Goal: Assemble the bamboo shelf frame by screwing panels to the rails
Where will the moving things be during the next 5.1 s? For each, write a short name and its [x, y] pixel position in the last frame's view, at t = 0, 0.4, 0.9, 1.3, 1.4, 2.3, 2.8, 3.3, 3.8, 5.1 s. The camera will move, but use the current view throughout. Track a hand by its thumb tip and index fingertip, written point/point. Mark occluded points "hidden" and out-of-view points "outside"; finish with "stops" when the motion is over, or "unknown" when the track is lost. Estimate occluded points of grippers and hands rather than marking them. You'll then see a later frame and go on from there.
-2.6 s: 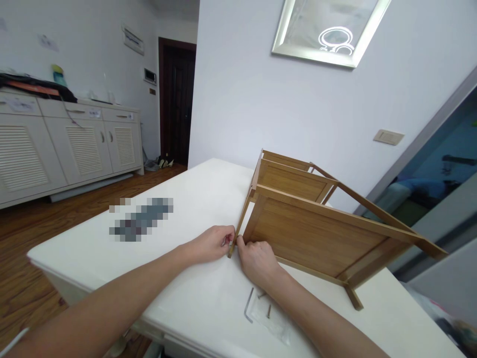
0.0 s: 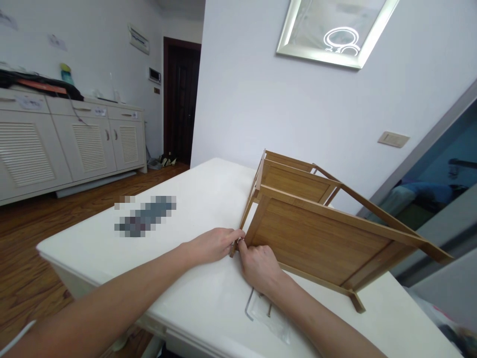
left hand: [227, 243]/[242, 241] [228, 243]/[241, 240] [225, 243]/[240, 241] [228, 238]/[243, 235] [229, 237]/[243, 233] [230, 236]/[243, 233] [226, 232]/[229, 232] [229, 236]/[231, 238] stops

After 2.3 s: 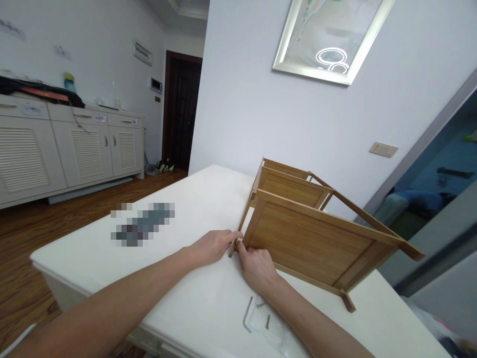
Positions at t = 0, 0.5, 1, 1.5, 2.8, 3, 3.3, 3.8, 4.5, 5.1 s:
left hand: [228, 242]/[241, 240] [224, 238]/[227, 239] [227, 243]/[228, 245] [225, 239]/[229, 242] [224, 243]/[230, 245] [224, 239]/[231, 241] [227, 243]/[230, 248] stops

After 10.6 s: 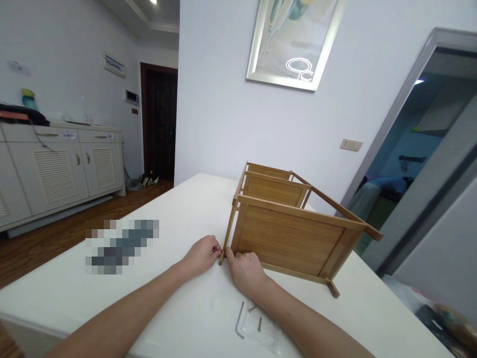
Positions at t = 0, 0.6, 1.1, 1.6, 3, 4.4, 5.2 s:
bamboo shelf frame: [288, 226] [287, 225] [287, 225] [288, 225] [252, 213] [259, 218] [268, 215]
left hand: [216, 250]/[219, 253] [216, 249]/[219, 255] [217, 249]/[220, 253] [217, 249]/[220, 254] [206, 235]/[201, 230] [227, 252]/[233, 241] [274, 276]/[284, 279]
right hand: [235, 262]/[229, 255] [235, 262]/[228, 253] [235, 262]/[229, 255] [238, 262]/[228, 254] [261, 326]/[253, 328] [297, 316]/[284, 308] [299, 276]/[292, 283]

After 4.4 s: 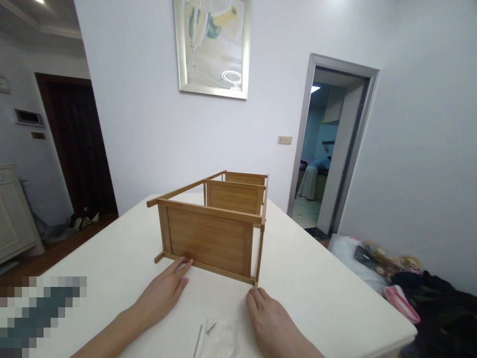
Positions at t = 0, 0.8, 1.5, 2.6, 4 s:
metal screw: hidden hidden [245, 290] [241, 308] [241, 307]
left hand: [184, 275]/[191, 260] [232, 280]/[243, 278] [220, 301]/[229, 302] [229, 302]/[228, 302] [225, 302]/[227, 304]
right hand: [258, 309]/[247, 307] [253, 270]/[249, 279] [245, 289]/[241, 298] [245, 315]/[237, 314] [239, 308]/[234, 311]

